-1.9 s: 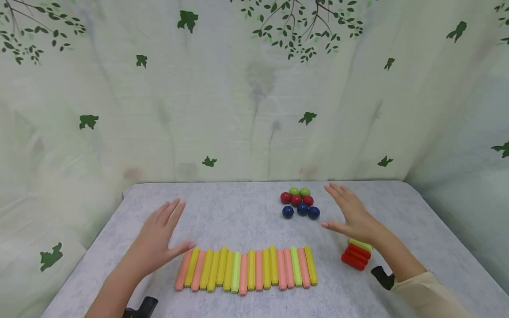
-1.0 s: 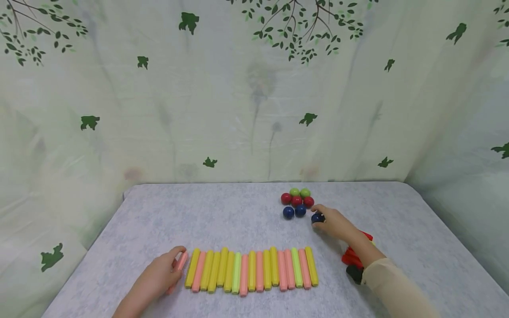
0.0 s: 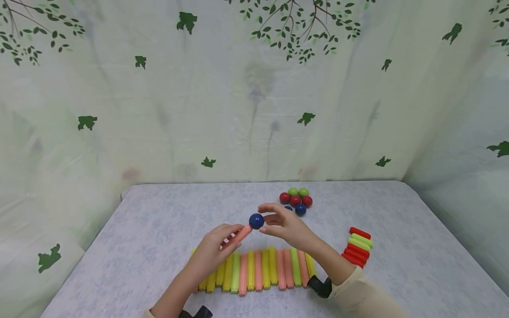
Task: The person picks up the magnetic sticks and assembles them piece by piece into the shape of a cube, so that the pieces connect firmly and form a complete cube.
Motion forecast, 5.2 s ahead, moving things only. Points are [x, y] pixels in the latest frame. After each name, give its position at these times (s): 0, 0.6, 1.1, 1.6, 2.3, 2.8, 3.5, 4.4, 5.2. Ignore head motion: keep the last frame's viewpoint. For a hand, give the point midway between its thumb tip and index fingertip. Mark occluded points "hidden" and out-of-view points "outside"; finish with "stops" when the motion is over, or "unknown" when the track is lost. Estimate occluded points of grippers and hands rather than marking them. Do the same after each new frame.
long pink magnetic stick: [236, 240] [233, 239] [238, 242] [249, 250] [240, 254] [236, 253] [236, 253] [233, 253] [252, 246]
blue magnetic ball: [256, 221] [235, 212] [242, 215] [250, 223] [238, 226] [233, 224] [232, 224] [228, 223] [232, 227]
long yellow magnetic stick: [311, 267] [311, 267] [291, 228] [277, 223] [265, 223] [260, 220] [259, 218] [255, 217] [253, 209]
blue magnetic ball: [288, 209] [288, 209] [288, 209] [288, 209] [288, 209] [288, 217] [284, 213] [281, 211] [272, 192]
long pink magnetic stick: [303, 269] [303, 269] [303, 269] [303, 269] [303, 269] [303, 269] [303, 269] [303, 252] [291, 210]
left hand: [235, 235] [227, 223] [233, 226] [242, 230] [245, 224] [240, 221] [238, 221] stops
right hand: [253, 219] [297, 253] [282, 229] [268, 224] [275, 210] [276, 216] [278, 212] [287, 243] [278, 204]

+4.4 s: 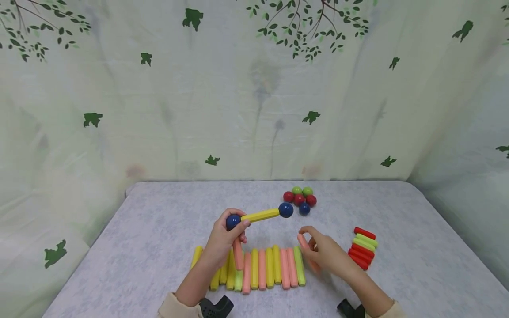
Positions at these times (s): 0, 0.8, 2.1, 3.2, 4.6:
long pink magnetic stick: [238, 251] [257, 244] [267, 230] [266, 227] [267, 232]
blue magnetic ball: [233, 222] [236, 225] [246, 231] stops
long yellow magnetic stick: [260, 216] [257, 208] [249, 213] stops
blue magnetic ball: [285, 210] [276, 191] [253, 187] [250, 188] [248, 199]
long pink magnetic stick: [308, 252] [296, 209] [272, 190] [268, 186] [266, 198]
left hand: [240, 218] [241, 216] [254, 188] [252, 187] [236, 198]
right hand: [291, 242] [283, 203] [270, 190] [276, 196] [282, 196]

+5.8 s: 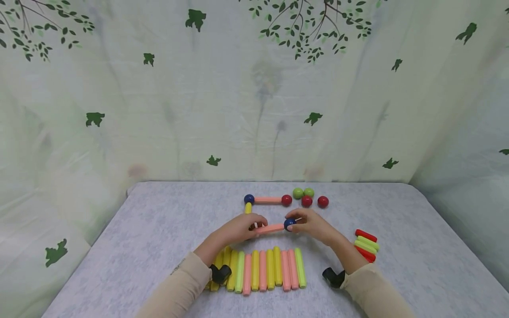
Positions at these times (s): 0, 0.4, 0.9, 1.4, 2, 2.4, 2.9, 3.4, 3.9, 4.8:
blue magnetic ball: [289, 225] [290, 230] [291, 237] stops
long light green magnetic stick: [300, 268] [300, 268] [306, 267] [298, 209] [290, 215] [289, 217] [289, 217] [288, 211] stops
long yellow magnetic stick: hidden hidden hidden [194, 258] [194, 258] [194, 258] [194, 258] [194, 258] [191, 271] [203, 224]
short red magnetic stick: hidden hidden [357, 265] [357, 265] [357, 265] [357, 265] [357, 265] [357, 265] [354, 261] [303, 220]
left hand: [257, 230] [256, 232] [252, 226] [241, 222] [241, 224] [241, 225] [241, 223] [209, 227] [193, 259] [199, 213]
right hand: [279, 222] [288, 228] [292, 256] [290, 200] [283, 203] [281, 203] [284, 202] [322, 216] [340, 260] [292, 219]

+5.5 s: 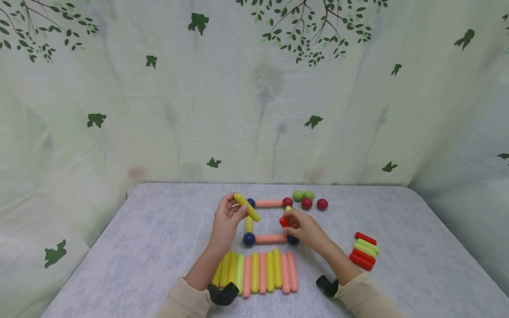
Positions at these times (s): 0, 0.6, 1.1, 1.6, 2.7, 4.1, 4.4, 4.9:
long yellow magnetic stick: [247, 208] [265, 210] [260, 211] [264, 213] [263, 210] [265, 215] stops
left hand: [235, 199] [253, 203] [256, 210] [253, 208] [244, 218] [215, 222] [200, 250] [199, 253]
right hand: [275, 224] [270, 225] [270, 226] [269, 226] [257, 213] [306, 199] [310, 205] [306, 200]

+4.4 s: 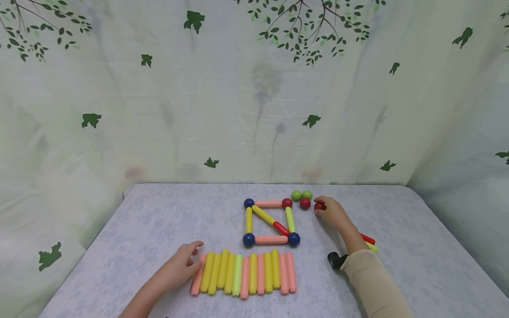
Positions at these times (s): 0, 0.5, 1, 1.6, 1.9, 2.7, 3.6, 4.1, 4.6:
long pink magnetic stick: [198, 275] [193, 271] [237, 218] [250, 223] [249, 224] [249, 225] [247, 227] stops
red magnetic ball: [320, 207] [317, 202] [300, 196] [269, 199] [254, 204] [249, 207] stops
long pink magnetic stick: [290, 273] [290, 273] [290, 273] [290, 273] [290, 273] [290, 273] [284, 230] [272, 209] [272, 209]
left hand: [198, 252] [196, 255] [230, 212] [243, 214] [243, 212] [243, 208] [243, 208] [243, 208] [251, 207]
right hand: [308, 205] [304, 200] [290, 194] [260, 199] [247, 204] [273, 234] [276, 231] [264, 211] [265, 210]

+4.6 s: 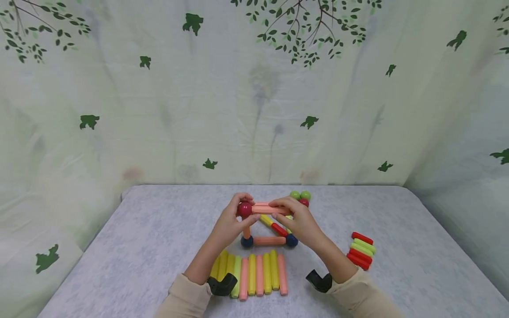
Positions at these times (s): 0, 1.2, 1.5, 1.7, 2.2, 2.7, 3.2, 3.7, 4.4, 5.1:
red magnetic ball: [304, 202] [304, 202] [304, 202] [304, 202] [303, 204] [301, 201] [295, 208] stops
long pink magnetic stick: [282, 275] [282, 275] [282, 275] [282, 275] [282, 275] [282, 275] [282, 275] [282, 275] [296, 228] [293, 227]
right hand: [263, 211] [271, 263] [269, 267] [275, 249] [292, 204] [291, 199] [289, 207] [273, 259] [285, 224] [284, 222]

